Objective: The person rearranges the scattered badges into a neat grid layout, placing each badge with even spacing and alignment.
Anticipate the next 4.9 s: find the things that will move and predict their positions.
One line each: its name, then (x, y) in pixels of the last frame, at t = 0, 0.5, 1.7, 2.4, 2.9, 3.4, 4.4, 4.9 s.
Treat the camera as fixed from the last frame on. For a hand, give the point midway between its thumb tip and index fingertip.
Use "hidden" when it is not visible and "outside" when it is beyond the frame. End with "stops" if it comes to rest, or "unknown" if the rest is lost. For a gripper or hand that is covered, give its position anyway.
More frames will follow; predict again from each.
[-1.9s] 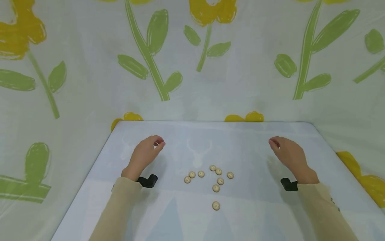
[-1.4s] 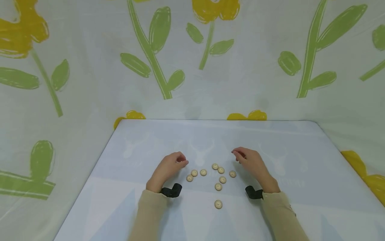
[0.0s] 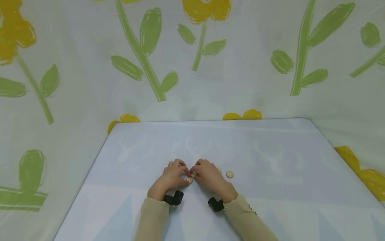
round wooden badge: (193, 174) (197, 175) (199, 161) (194, 162) stops
right hand: (190, 176) (194, 178) (198, 161) (192, 162) (193, 163) (194, 164) (194, 162) (204, 156)

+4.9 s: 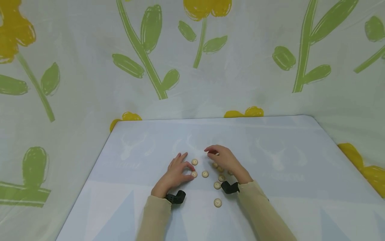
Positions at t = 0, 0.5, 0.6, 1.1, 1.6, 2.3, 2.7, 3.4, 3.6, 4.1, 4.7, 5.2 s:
round wooden badge: (205, 174) (205, 174) (205, 174) (205, 174) (205, 174) (203, 174) (204, 176) (206, 177) (205, 178) (212, 163) (222, 155) (217, 156)
right hand: (205, 154) (211, 155) (212, 156) (206, 166) (205, 173) (201, 176) (202, 178) (203, 179) (202, 180) (211, 166) (219, 157) (215, 158)

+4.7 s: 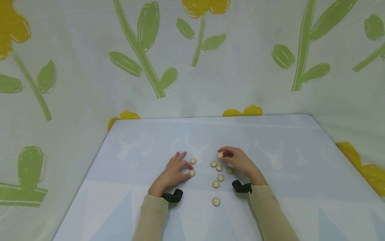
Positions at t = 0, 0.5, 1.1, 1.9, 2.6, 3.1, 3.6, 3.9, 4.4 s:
round wooden badge: (220, 155) (215, 155) (204, 154) (196, 151) stops
right hand: (218, 156) (214, 157) (203, 156) (194, 153) stops

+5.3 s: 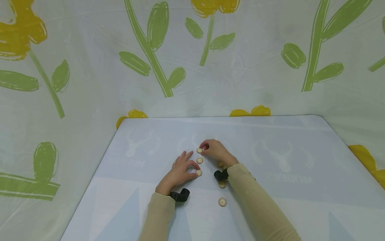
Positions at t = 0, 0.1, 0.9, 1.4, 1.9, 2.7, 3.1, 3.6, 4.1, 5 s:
right hand: (200, 151) (200, 152) (204, 148) (211, 150) (216, 154) (219, 158) (219, 163) (219, 167) stops

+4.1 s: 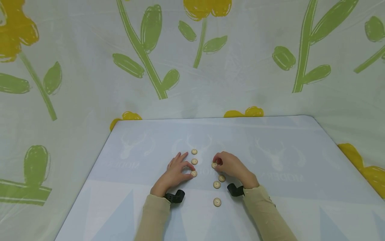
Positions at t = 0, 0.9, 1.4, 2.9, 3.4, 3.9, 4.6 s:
round wooden badge: (214, 165) (214, 164) (214, 163) (211, 154) (207, 153) stops
right hand: (214, 167) (213, 167) (213, 165) (210, 155) (206, 153) stops

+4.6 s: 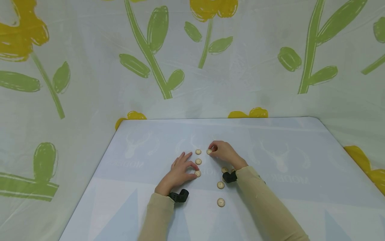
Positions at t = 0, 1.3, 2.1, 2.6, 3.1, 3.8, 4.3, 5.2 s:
right hand: (209, 153) (209, 153) (210, 153) (210, 152) (214, 151) (221, 160) (224, 166) (223, 172)

